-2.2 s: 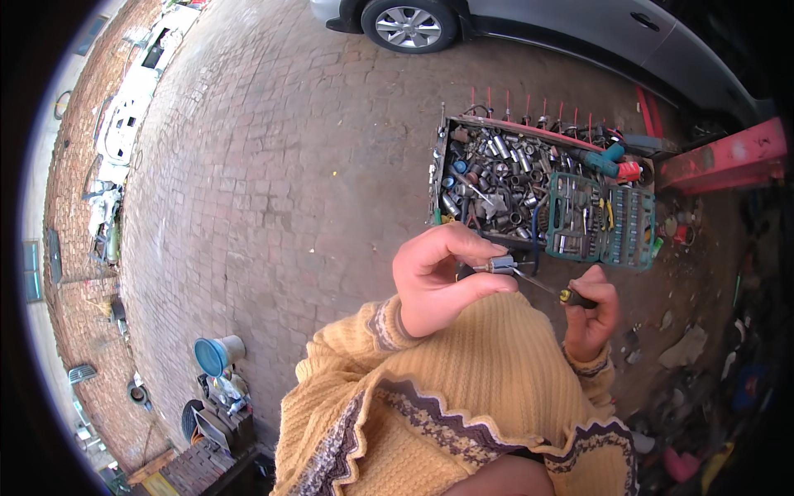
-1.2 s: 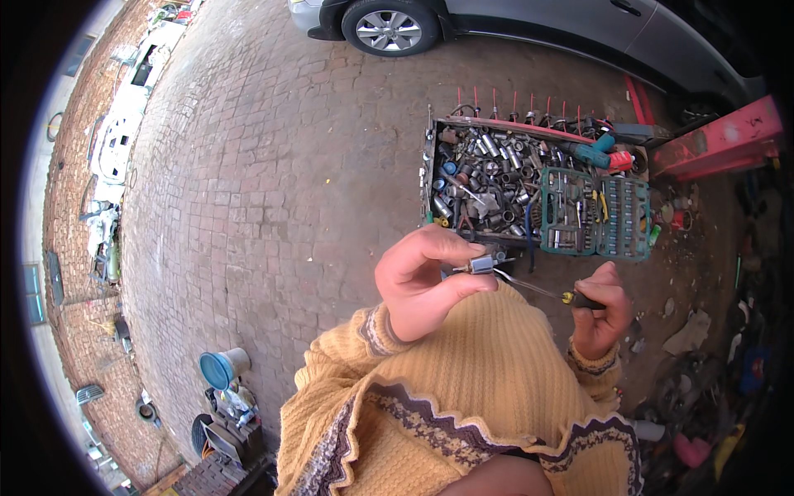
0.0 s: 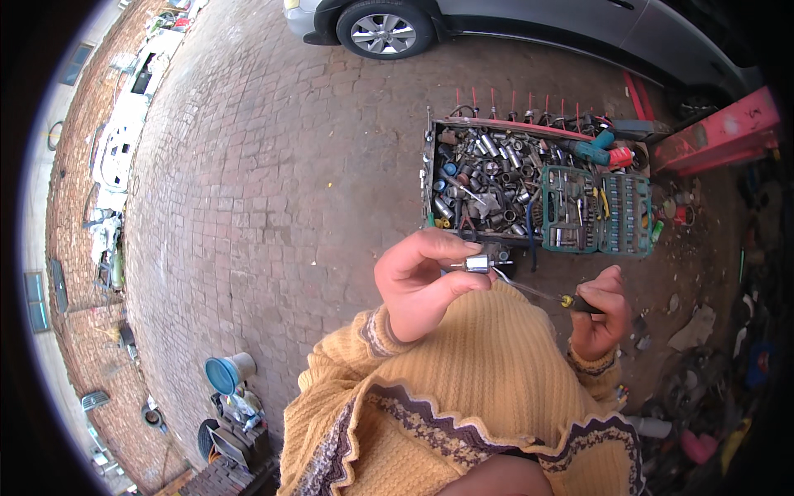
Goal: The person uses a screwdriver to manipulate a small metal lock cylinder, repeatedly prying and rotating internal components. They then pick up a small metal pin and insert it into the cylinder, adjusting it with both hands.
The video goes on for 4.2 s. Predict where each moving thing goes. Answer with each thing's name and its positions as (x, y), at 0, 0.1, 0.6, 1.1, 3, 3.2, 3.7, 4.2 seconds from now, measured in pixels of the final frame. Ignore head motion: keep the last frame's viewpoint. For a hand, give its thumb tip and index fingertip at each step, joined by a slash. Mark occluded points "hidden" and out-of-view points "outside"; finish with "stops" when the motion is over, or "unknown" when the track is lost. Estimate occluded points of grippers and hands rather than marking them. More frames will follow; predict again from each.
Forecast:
small silver metal cylinder: (478, 263) (478, 263) (476, 259) (476, 260) (500, 263) stops
bent screwdriver with black and yellow handle: (560, 299) (556, 299) (549, 299) (550, 306) (580, 208) (589, 209) stops
left hand: (479, 279)/(469, 251) (479, 279)/(469, 250) (477, 273)/(467, 250) (477, 276)/(466, 255) (493, 277)/(490, 256) (499, 274)/(497, 252) (497, 275)/(494, 249) (493, 272)/(487, 248)
right hand: (567, 315)/(582, 290) (565, 314)/(579, 290) (555, 313)/(576, 296) (557, 318)/(577, 309) (571, 213)/(579, 198) (541, 284)/(547, 279) (529, 265)/(535, 261) (523, 254)/(531, 253)

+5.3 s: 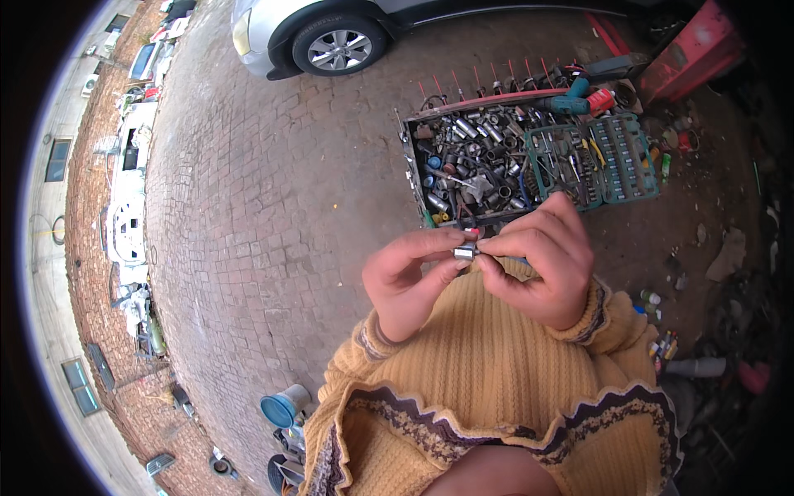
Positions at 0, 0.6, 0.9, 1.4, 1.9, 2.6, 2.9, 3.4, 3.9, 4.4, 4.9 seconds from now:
small silver metal cylinder: (464, 252) (465, 252) (454, 255) (468, 251) (471, 251) (468, 241) (468, 249) (460, 256) (450, 254) (447, 262) (451, 267)
bent screwdriver with black and yellow handle: (574, 165) (574, 165) (574, 168) (573, 171) (572, 173) (575, 168) (592, 173) (551, 271) (538, 272) (526, 272) (522, 274)
left hand: (457, 266)/(454, 239) (461, 271)/(455, 241) (447, 267)/(440, 243) (459, 262)/(453, 239) (464, 264)/(463, 245) (468, 252)/(456, 238) (473, 263)/(454, 251) (469, 270)/(445, 253) (451, 266)/(435, 256) (451, 277)/(428, 267) (452, 281)/(432, 272)
right hand: (490, 250)/(496, 247) (495, 253)/(497, 249) (482, 255)/(487, 249) (487, 253)/(497, 247) (567, 186)/(577, 175) (570, 185)/(575, 180) (587, 179)/(589, 174) (562, 277)/(568, 250) (553, 279)/(559, 258) (535, 280)/(532, 256) (526, 281)/(524, 260)

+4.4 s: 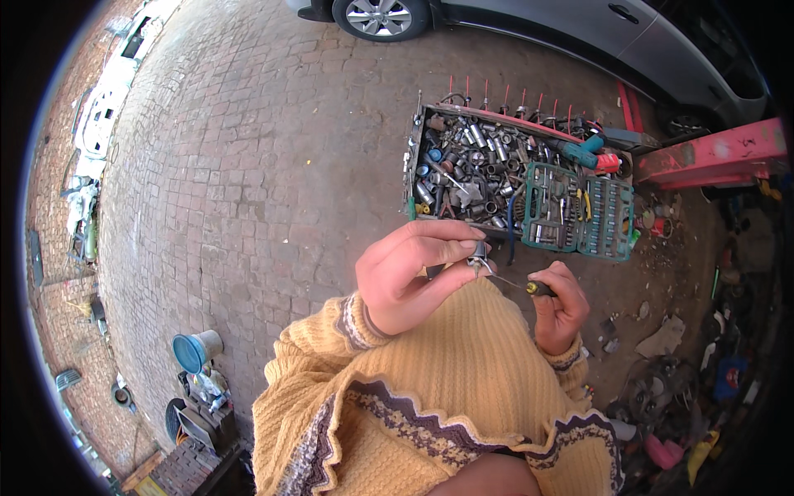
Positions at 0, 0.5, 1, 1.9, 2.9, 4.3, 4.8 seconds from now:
small silver metal cylinder: (478, 253) (478, 259) (489, 270) (477, 242) (471, 238) (461, 234) (461, 228)
left hand: (471, 269)/(461, 252) (471, 274)/(461, 258) (487, 289)/(478, 261) (471, 256)/(470, 238) (472, 254)/(461, 233) (465, 246)/(449, 229) (456, 241)/(448, 223)
right hand: (533, 296)/(533, 274) (524, 295)/(523, 275) (541, 298)/(527, 279) (546, 300)/(549, 277) (543, 302)/(553, 281) (538, 301)/(549, 279) (555, 303)/(564, 278)

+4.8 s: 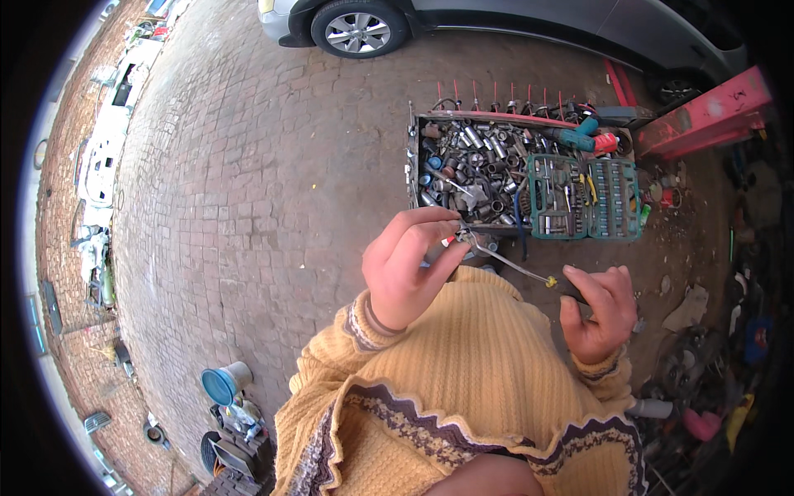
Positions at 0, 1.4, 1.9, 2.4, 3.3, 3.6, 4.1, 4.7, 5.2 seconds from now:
small silver metal cylinder: (463, 233) (464, 243) (465, 252) (459, 253) (453, 248) (448, 244) (441, 232) (419, 211) (429, 214)
bent screwdriver with black and yellow handle: (542, 279) (545, 279) (528, 271) (542, 278) (537, 282) (533, 275) (529, 262) (555, 248) (528, 261)
left hand: (460, 246)/(449, 230) (461, 262)/(452, 227) (457, 269)/(453, 238) (462, 266)/(452, 237) (440, 254)/(444, 234) (439, 251)/(442, 229) (436, 243)/(430, 218) (423, 228)/(414, 201) (412, 223)/(421, 199)
right hand: (566, 293)/(570, 267) (563, 291)/(576, 269) (544, 279)/(541, 256) (558, 287)/(557, 263) (557, 293)/(567, 267) (558, 290)/(566, 264) (558, 278)/(566, 250) (580, 267)/(589, 239) (554, 277)/(560, 247)

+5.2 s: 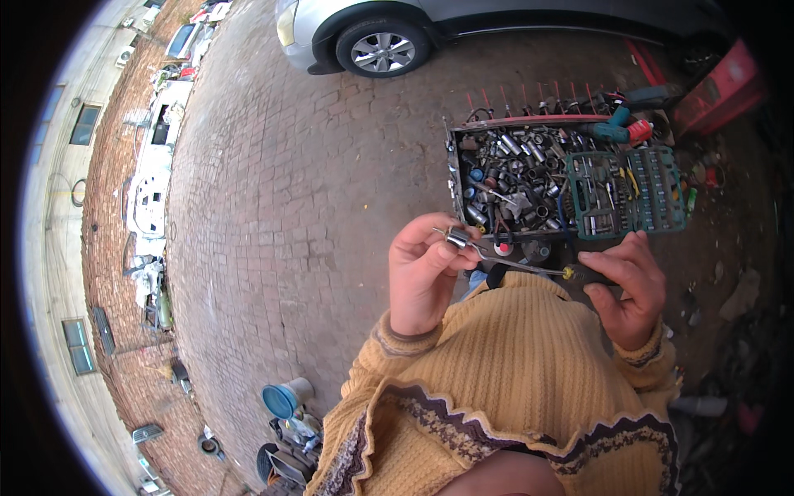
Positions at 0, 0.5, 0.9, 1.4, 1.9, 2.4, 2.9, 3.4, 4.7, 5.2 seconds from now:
small silver metal cylinder: (458, 237) (461, 241) (466, 252) (469, 259) (467, 259) (484, 268) (478, 235) (494, 239) (517, 267) (530, 270)
bent screwdriver with black and yellow handle: (557, 273) (552, 272) (551, 276) (551, 280) (547, 281) (559, 287) (601, 201) (593, 201) hidden hidden
left hand: (442, 247)/(449, 223) (446, 250)/(450, 224) (456, 265)/(453, 235) (457, 278)/(454, 244) (454, 275)/(454, 243) (466, 271)/(484, 257) (465, 238)/(477, 219) (488, 249)/(492, 226) (511, 281)/(511, 255) (521, 280)/(525, 257)
right hand: (585, 286)/(587, 256) (578, 285)/(580, 256) (576, 286)/(576, 261) (575, 290)/(574, 266) (572, 288)/(568, 268) (589, 290)/(579, 277) (603, 213)/(600, 201) (589, 207)/(596, 196) (538, 263)/(543, 259) (546, 259)/(553, 253)

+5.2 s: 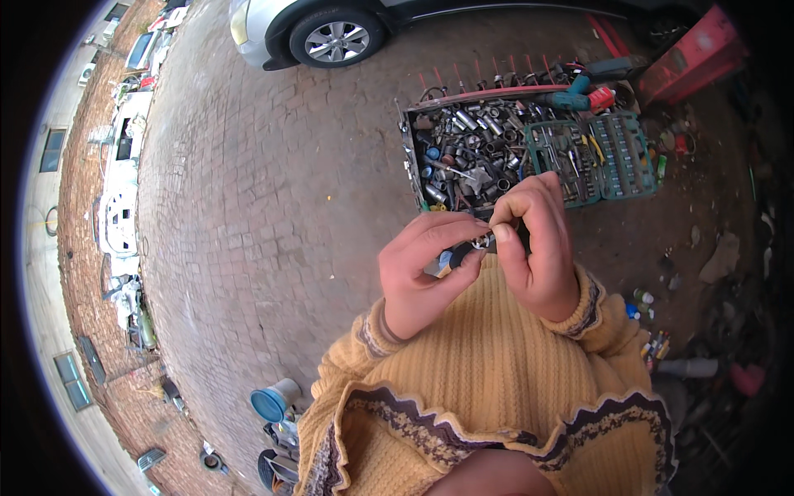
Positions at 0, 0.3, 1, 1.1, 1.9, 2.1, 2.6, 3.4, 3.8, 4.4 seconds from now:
small silver metal cylinder: (481, 241) (475, 231) (457, 222) (454, 222) (561, 224) (597, 219) (636, 228) (637, 233) (628, 229) (619, 228)
left hand: (475, 252)/(476, 227) (473, 242)/(474, 219) (458, 237)/(458, 208) (456, 238)/(456, 208) (556, 232)/(556, 209) (589, 226)/(592, 204) (626, 236)/(627, 225) (632, 247)/(634, 218) (621, 241)/(620, 214) (614, 245)/(614, 218)
right hand: (498, 227)/(504, 220) (511, 243)/(509, 244) (581, 176)/(573, 174) (600, 168)/(594, 166) (574, 165)/(574, 165) (602, 166)/(601, 154) (648, 234)/(662, 223) (649, 234)/(660, 227) (641, 230)/(653, 224) (636, 228)/(646, 221)

